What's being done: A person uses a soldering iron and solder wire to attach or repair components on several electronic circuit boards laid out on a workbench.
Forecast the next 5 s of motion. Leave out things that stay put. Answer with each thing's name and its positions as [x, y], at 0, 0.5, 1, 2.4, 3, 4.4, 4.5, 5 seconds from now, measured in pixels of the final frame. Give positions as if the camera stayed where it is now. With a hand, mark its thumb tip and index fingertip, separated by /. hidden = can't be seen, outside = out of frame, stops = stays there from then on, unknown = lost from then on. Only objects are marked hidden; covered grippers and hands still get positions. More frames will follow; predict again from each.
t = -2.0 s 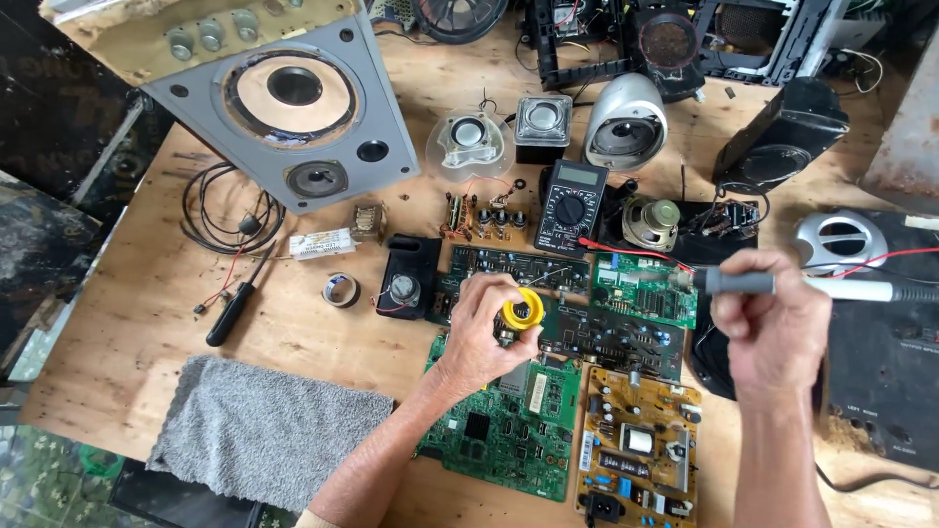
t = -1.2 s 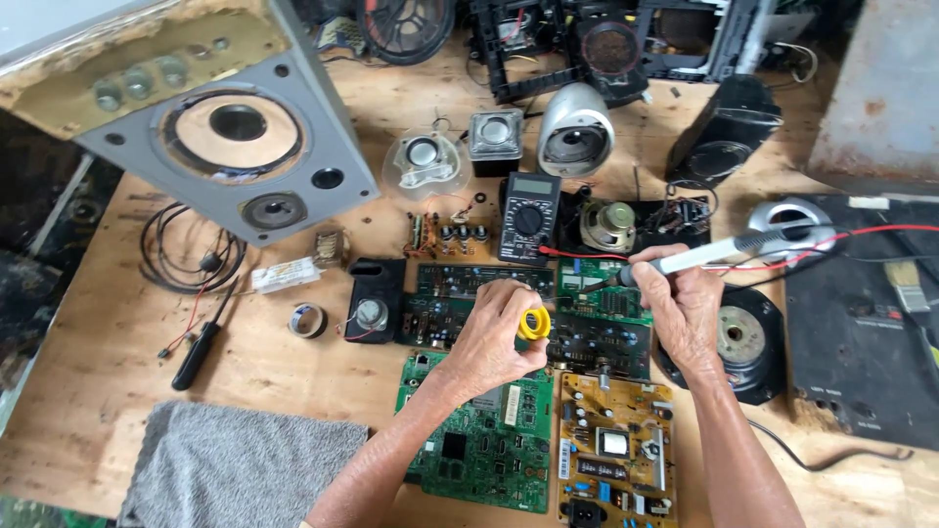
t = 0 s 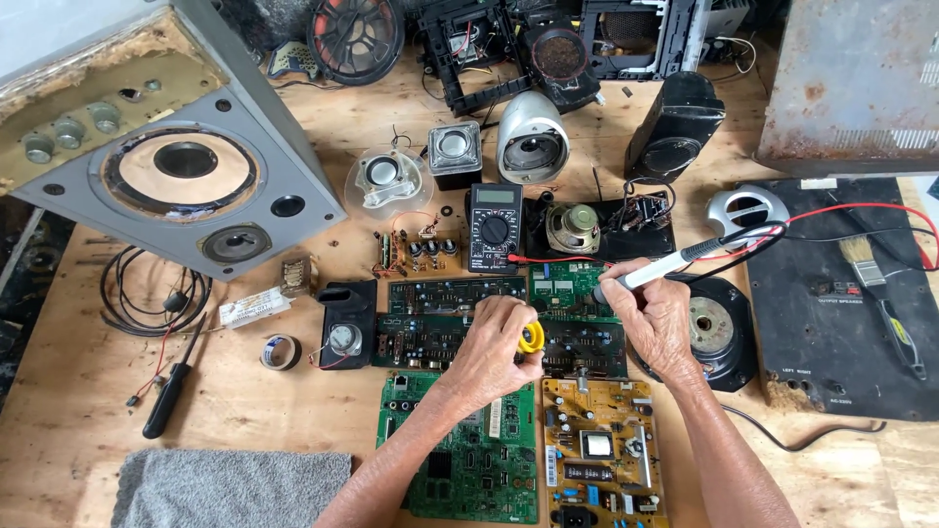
white and grey soldering iron: [651, 271] [648, 275] [644, 277] [637, 280] [636, 280] [632, 282] [631, 283] [626, 294]
right hand: [609, 280]/[602, 276] [608, 281]/[602, 276] [605, 282]/[599, 276] [596, 286]/[591, 280] [597, 284]/[592, 281] [594, 287]/[589, 281] [593, 288]/[586, 282] [584, 299]/[584, 297]

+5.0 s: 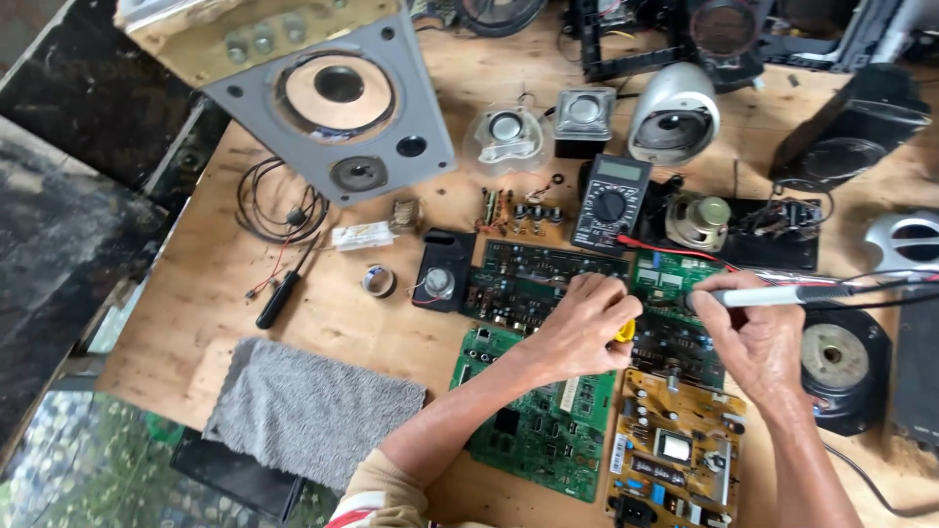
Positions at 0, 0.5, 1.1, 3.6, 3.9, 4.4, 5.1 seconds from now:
white and grey soldering iron: [751, 296] [745, 331] [746, 327] hidden outside outside outside
yellow solder wire spool: [625, 330] [624, 330] [627, 330] [428, 359] [417, 363] [420, 363] [426, 363]
left hand: [618, 339]/[629, 315] [620, 339]/[629, 315] [618, 336]/[631, 317] [443, 372]/[433, 363] [423, 378]/[414, 361] [478, 370]/[468, 357] [523, 379]/[518, 367]
right hand: [699, 293]/[698, 291] [677, 308]/[692, 319] [682, 301]/[692, 312] outside outside [845, 503]/[887, 497] outside

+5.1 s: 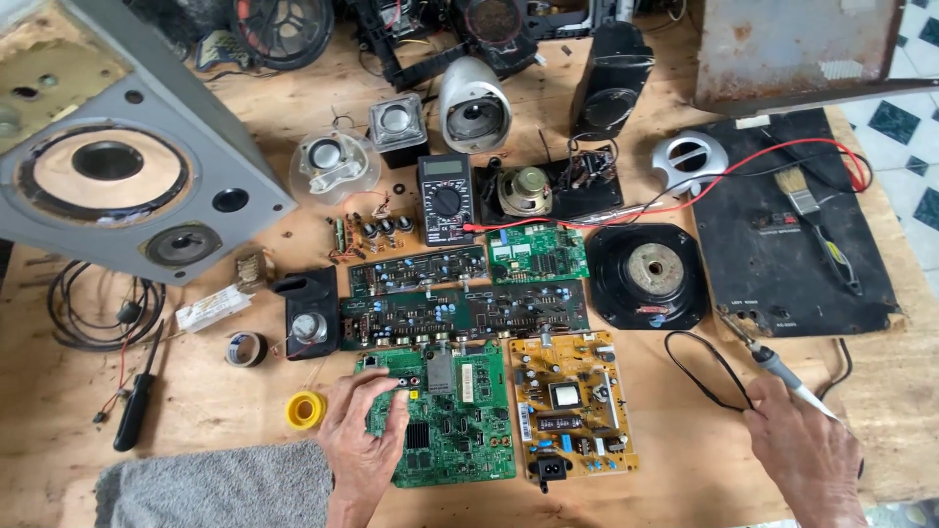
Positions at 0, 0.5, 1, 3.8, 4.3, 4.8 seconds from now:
white and grey soldering iron: [792, 381] [771, 381] stops
left hand: [402, 389]/[393, 380] [416, 396]/[408, 383] [277, 372]/[241, 360] [708, 478]/[727, 462] [715, 490]/[734, 479] [706, 485]/[723, 479]
right hand: [751, 417]/[757, 397] [613, 366]/[616, 345] [569, 331]/[572, 323] unknown

